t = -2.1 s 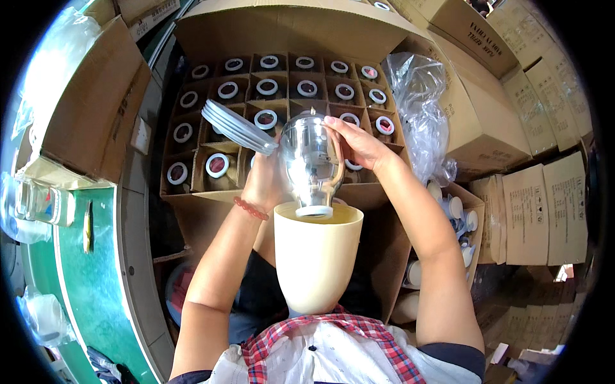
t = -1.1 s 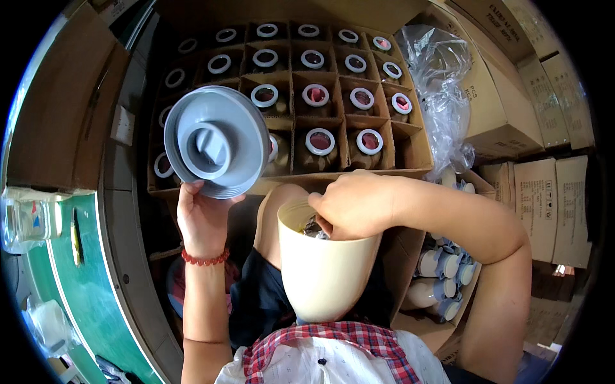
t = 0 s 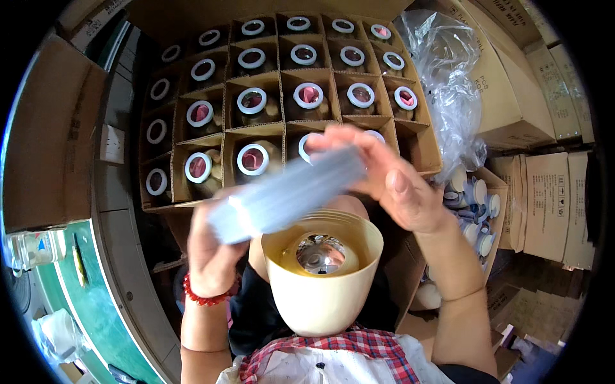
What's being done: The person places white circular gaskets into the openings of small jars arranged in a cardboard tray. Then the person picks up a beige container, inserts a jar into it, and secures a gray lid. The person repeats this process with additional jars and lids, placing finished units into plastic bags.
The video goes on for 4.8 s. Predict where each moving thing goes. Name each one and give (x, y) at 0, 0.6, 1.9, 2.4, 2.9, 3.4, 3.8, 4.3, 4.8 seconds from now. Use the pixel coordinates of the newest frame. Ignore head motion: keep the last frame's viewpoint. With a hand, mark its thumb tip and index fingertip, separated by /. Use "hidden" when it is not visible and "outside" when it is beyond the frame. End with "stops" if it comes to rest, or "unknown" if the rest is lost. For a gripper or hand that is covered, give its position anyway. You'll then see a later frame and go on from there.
beige plastic jug: (321, 280) (322, 287) (310, 295) (317, 303) (310, 295) (312, 287) (329, 282) (337, 282) (336, 279)
gray round lid: (286, 195) (327, 234) (307, 249) (322, 258) (303, 246) (309, 239) (351, 232) (369, 226) (364, 229)
left hand: (238, 239)/(233, 198) (267, 238)/(290, 240) (249, 224)/(276, 234) (255, 254)/(282, 255) (245, 239)/(273, 231) (247, 219)/(264, 230) (350, 271)/(350, 259) (381, 268)/(376, 249) (352, 265)/(354, 251)
right hand: (401, 175)/(328, 137) (383, 241)/(362, 233) (358, 254)/(343, 220) (391, 232)/(345, 220) (365, 243)/(345, 208) (363, 235)/(344, 211) (333, 177)/(304, 198) (325, 168)/(293, 193) (324, 174)/(301, 194)

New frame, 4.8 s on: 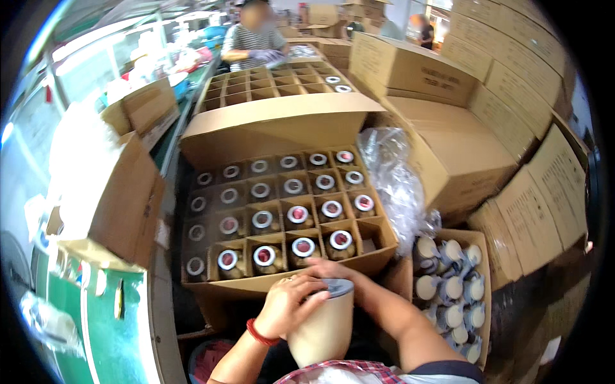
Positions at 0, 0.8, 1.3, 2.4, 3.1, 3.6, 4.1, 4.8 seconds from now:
beige plastic jug: (322, 328) (325, 333) (314, 327) (307, 327) (310, 321) (307, 324) (358, 346) (306, 313)
gray round lid: (332, 287) (330, 288) (318, 290) (306, 300) (307, 295) (304, 298) (344, 310) (297, 283)
left hand: (317, 295)/(318, 289) (335, 300)/(331, 295) (305, 299)/(309, 297) (266, 307)/(281, 311) (267, 297)/(279, 307) (271, 303)/(282, 310) (364, 332)/(359, 330) (245, 269)/(258, 293)
right hand: (305, 262)/(292, 279) (302, 265)/(281, 281) (306, 263)/(287, 283) (306, 277)/(296, 292) (314, 284)/(303, 282) (300, 286)/(292, 291) (342, 315)/(357, 306) (389, 149)/(402, 147)

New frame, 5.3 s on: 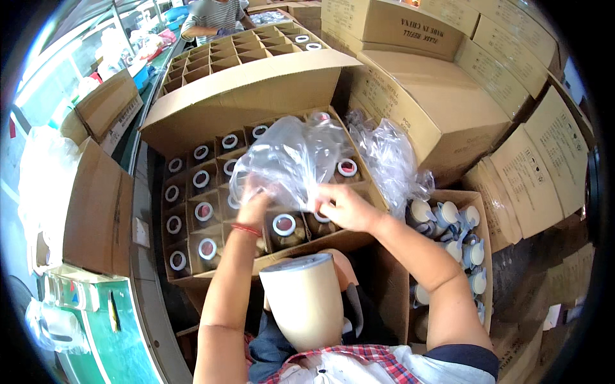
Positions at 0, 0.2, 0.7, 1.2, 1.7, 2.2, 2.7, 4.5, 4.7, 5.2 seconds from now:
beige plastic jug: (305, 305) (305, 305) (305, 305) (312, 306) (325, 312) (99, 382) (81, 367) (71, 355) stops
clear plastic bag: (286, 163) (296, 193) (303, 217) (288, 271) (314, 293) hidden (73, 369) (67, 355) stops
beige plastic jug: hidden hidden hidden (445, 319) (445, 319) (456, 300) (465, 282) (313, 333) (308, 311) (308, 311)
gray round lid: hidden hidden hidden hidden hidden hidden hidden (303, 291) (288, 226) (259, 223)
left hand: (280, 189)/(269, 173) (264, 228)/(264, 203) (258, 286)/(256, 272) (283, 371)/(282, 364) (325, 356)/(331, 346) unknown
right hand: (326, 201)/(319, 201) (338, 231)/(331, 226) (350, 273)/(347, 272) (370, 315)/(374, 315) (410, 339)/(410, 327) (455, 289)/(467, 280) (493, 247)/(496, 237) (319, 223)/(292, 242) (327, 164)/(300, 170) (271, 227)/(274, 171)

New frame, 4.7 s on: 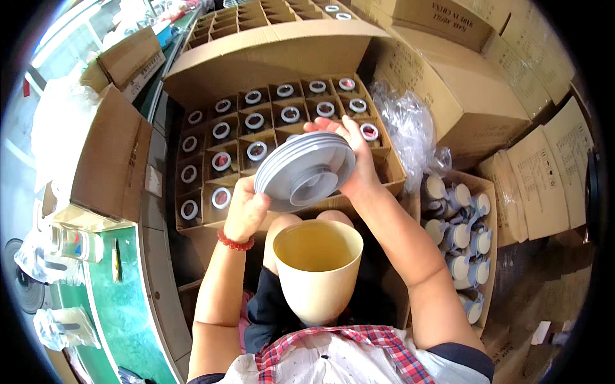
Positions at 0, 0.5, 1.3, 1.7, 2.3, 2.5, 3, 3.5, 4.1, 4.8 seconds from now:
gray round lid: (305, 172) (275, 166) (284, 168) (233, 178) (244, 158) (237, 164) (243, 172) (203, 205) (231, 183) (307, 213)
silvery glass jar: (342, 175) (342, 175) (342, 175) (343, 173) (308, 152) (296, 165) (307, 183) (307, 222) (301, 244) hidden
left hand: (264, 194)/(289, 179) (264, 176)/(272, 175) (256, 174)/(258, 172) (247, 188)/(252, 186) (269, 159)/(289, 155) (283, 168)/(294, 155) (269, 166)/(284, 158) (228, 201)/(244, 188) (217, 210)/(214, 193) (271, 220)/(287, 218)
right hand: (346, 117)/(319, 121) (288, 171)/(296, 115) (325, 177)/(321, 159) (347, 183)/(348, 176) (327, 168)/(324, 160) (317, 197)/(299, 193) (311, 139)/(304, 145) (320, 231)/(302, 215) (310, 250)/(310, 232) (349, 217)/(335, 216)

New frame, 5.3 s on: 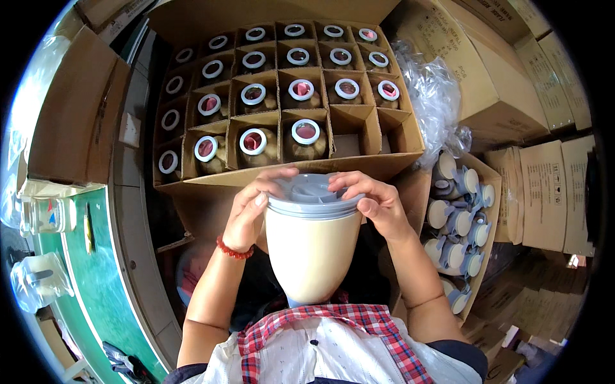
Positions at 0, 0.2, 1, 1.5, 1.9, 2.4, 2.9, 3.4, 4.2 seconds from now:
beige plastic jug: (312, 252) (309, 254) (327, 249) (326, 246) (318, 251) (315, 265) (315, 272) (327, 269) (314, 270)
gray round lid: (313, 194) (311, 196) (336, 187) (342, 186) (323, 193) (316, 205) (316, 218) (331, 221) (314, 218)
left hand: (262, 199)/(285, 200) (252, 191)/(285, 195) (335, 200)/(337, 192) (332, 217)/(339, 200) (276, 209)/(293, 212) (270, 228)/(289, 231) (262, 241)/(282, 238) (322, 246)/(323, 242) (268, 238)/(288, 233)
right hand: (358, 206)/(346, 202) (339, 223)/(336, 209) (351, 136)/(320, 155) (326, 146)/(303, 171) (345, 170)/(328, 181) (342, 189)/(328, 183) (345, 208)/(327, 191) (339, 186)/(309, 193) (329, 196)/(314, 194)

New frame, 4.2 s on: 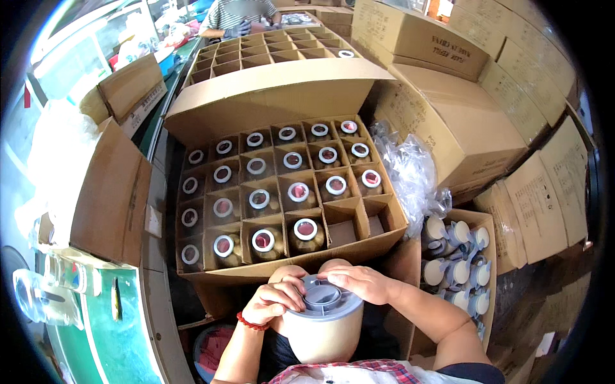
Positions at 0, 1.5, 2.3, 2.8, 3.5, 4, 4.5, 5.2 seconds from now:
beige plastic jug: (325, 334) (326, 367) (322, 311) (322, 317) (322, 317) (322, 317) (320, 314) (80, 329)
gray round lid: (323, 296) (345, 329) (314, 266) (316, 268) (316, 268) (316, 268) hidden hidden
clear plastic bag: hidden hidden (416, 166) (347, 183) (336, 245) (319, 267) (297, 286) (66, 312)
beige plastic jug: hidden hidden hidden hidden hidden hidden (460, 332) (463, 311)
left hand: (287, 310)/(302, 306) (295, 304)/(303, 315) (275, 309)/(283, 314) (321, 211)/(308, 192) (274, 283)/(271, 287) (264, 319)/(265, 322) (272, 350)/(280, 340) (65, 338)/(62, 332)
right hand: (332, 277)/(321, 277) (371, 347)/(367, 329) (423, 166)/(439, 148) (352, 197)/(345, 205) (369, 296)/(375, 299) (365, 326)/(365, 329) (463, 309)/(474, 294) (390, 285)/(396, 266)

